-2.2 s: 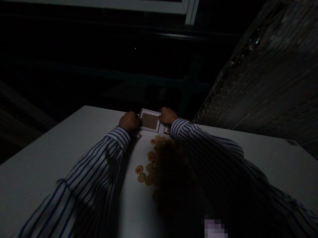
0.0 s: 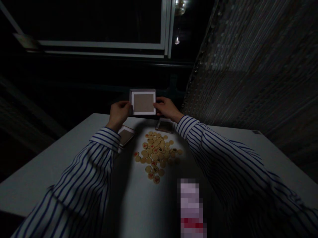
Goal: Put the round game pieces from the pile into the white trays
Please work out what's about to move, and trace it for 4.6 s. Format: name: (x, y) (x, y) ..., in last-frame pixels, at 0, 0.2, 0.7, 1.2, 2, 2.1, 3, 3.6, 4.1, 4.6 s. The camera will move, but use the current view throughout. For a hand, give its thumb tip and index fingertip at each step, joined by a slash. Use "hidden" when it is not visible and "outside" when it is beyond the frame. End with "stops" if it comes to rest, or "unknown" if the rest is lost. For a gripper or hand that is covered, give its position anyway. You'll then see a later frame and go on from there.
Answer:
white rectangular tray with brown base: (143, 102) (146, 104) (154, 108) (160, 113) (170, 118) (172, 119) (184, 125) (193, 129) (198, 134) (202, 138)
left hand: (130, 104)/(130, 103) (132, 104)/(133, 103) (141, 111)/(142, 110) (149, 118)/(148, 115) (157, 122)/(155, 117) (159, 123)/(157, 118) (171, 127)/(168, 122) (179, 131)/(176, 126) (184, 135)/(180, 129) (188, 137)/(184, 132)
right hand: (154, 104)/(154, 100) (157, 104)/(157, 100) (166, 109)/(164, 104) (172, 114)/(170, 107) (184, 124)/(182, 115) (186, 125)/(184, 116) (199, 133)/(196, 122) (207, 137)/(204, 126) (212, 138)/(210, 126) (216, 143)/(214, 126)

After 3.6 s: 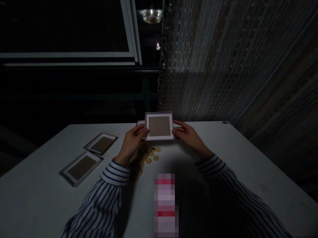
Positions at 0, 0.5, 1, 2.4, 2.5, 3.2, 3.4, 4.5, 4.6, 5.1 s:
white rectangular tray with brown base: (159, 126) (164, 130) (168, 133) (174, 144) (175, 145) (178, 141) (178, 142) (178, 144) (178, 144) (178, 146)
left hand: (148, 130)/(148, 126) (153, 133)/(152, 128) (157, 134)/(155, 131) (163, 135)/(162, 130) (163, 137)/(161, 131) (169, 152)/(163, 140) (169, 154)/(163, 141) (171, 156)/(166, 143) (171, 156)/(165, 144) (170, 157)/(167, 146)
right hand: (173, 131)/(172, 122) (178, 131)/(178, 122) (182, 135)/(181, 121) (190, 152)/(189, 140) (191, 152)/(189, 141) (193, 150)/(191, 141) (193, 150)/(190, 141) (191, 157)/(189, 142) stops

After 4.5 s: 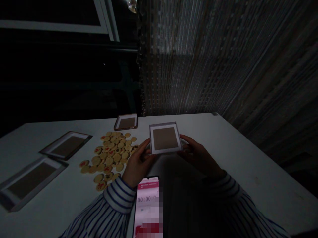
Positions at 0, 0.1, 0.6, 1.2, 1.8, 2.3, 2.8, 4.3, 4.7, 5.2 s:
white rectangular tray with brown base: (165, 138) (165, 139) (165, 142) (165, 144) (166, 146) stops
left hand: (156, 154)/(150, 139) (156, 155)/(150, 140) (156, 155)/(152, 142) (156, 157)/(154, 147) (156, 159)/(156, 150) (157, 161)/(158, 153) (158, 163)/(159, 155) (158, 161)/(161, 154) stops
right hand: (180, 153)/(178, 135) (180, 154)/(178, 135) (181, 155)/(178, 137) (181, 156)/(177, 141) (181, 158)/(176, 146) (181, 159)/(175, 149) (181, 160)/(176, 149) (183, 159)/(178, 149) stops

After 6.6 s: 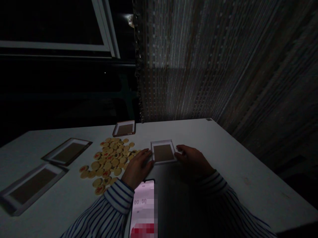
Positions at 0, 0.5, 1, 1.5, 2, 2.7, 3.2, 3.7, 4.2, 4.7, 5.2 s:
left hand: (152, 161)/(152, 152) (146, 154)/(145, 147) (135, 150)/(135, 145) (117, 149)/(118, 145) (107, 153)/(110, 151) (96, 167)/(100, 164) (89, 175)/(92, 174) (91, 179)/(94, 172) (101, 192)/(101, 180) (106, 197)/(107, 184) (107, 196)/(110, 185)
right hand: (177, 154)/(177, 147) (180, 147)/(178, 143) (180, 147)/(177, 144) (179, 147)/(177, 143) (175, 148)/(173, 145) (151, 146)/(148, 143) (131, 152)/(128, 148) (119, 161)/(116, 157) (121, 175)/(116, 166) (120, 181)/(117, 172) (120, 182)/(115, 173)

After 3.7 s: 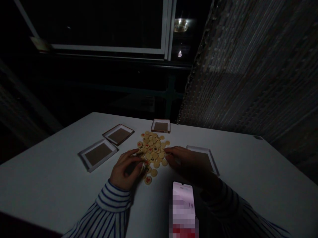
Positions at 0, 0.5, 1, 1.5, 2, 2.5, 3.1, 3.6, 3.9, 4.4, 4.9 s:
round wooden piece with red character: (148, 179) (148, 179) (148, 179) (148, 179) (148, 179) (147, 180) (148, 177) (154, 172) (159, 169) (170, 163) (181, 158)
left hand: (140, 165)/(142, 159) (145, 178)/(147, 168) (147, 184)/(149, 173) (147, 184)/(150, 175) (147, 183)/(150, 175) (148, 182)/(150, 175) (147, 179)/(149, 171) (152, 174)/(155, 166) (158, 172)/(159, 164) (167, 166)/(169, 158) (178, 160)/(178, 153)
right hand: (168, 157)/(164, 152) (165, 171)/(161, 160) (164, 176)/(160, 166) (163, 176)/(159, 166) (163, 176)/(159, 166) (163, 176)/(159, 166) (165, 174)/(161, 164) (167, 170)/(163, 161) (172, 165)/(168, 155) (178, 160)/(173, 151) (185, 154)/(180, 144)

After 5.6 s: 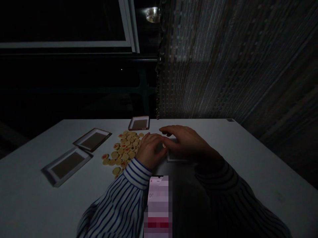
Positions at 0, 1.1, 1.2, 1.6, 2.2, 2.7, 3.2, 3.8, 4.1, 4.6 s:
round wooden piece with red character: (164, 145) (172, 150) (172, 151) (173, 151) (174, 150) (173, 150) (171, 147) (179, 144) (183, 145) (186, 148)
left hand: (166, 148)/(166, 143) (172, 153)/(172, 150) (172, 153)/(172, 150) (173, 152)/(173, 150) (173, 153)/(174, 150) (173, 150)/(174, 149) (169, 147)/(169, 145) (167, 149)/(167, 147) (166, 153)/(168, 149) (167, 156)/(168, 151)
right hand: (163, 139)/(158, 130) (176, 149)/(176, 149) (176, 150)/(176, 150) (175, 153)/(175, 151) (177, 150)/(175, 150) (177, 149)/(173, 149) (173, 149)/(170, 147) (181, 147)/(178, 143) (185, 147)/(182, 146) (188, 149)/(187, 150)

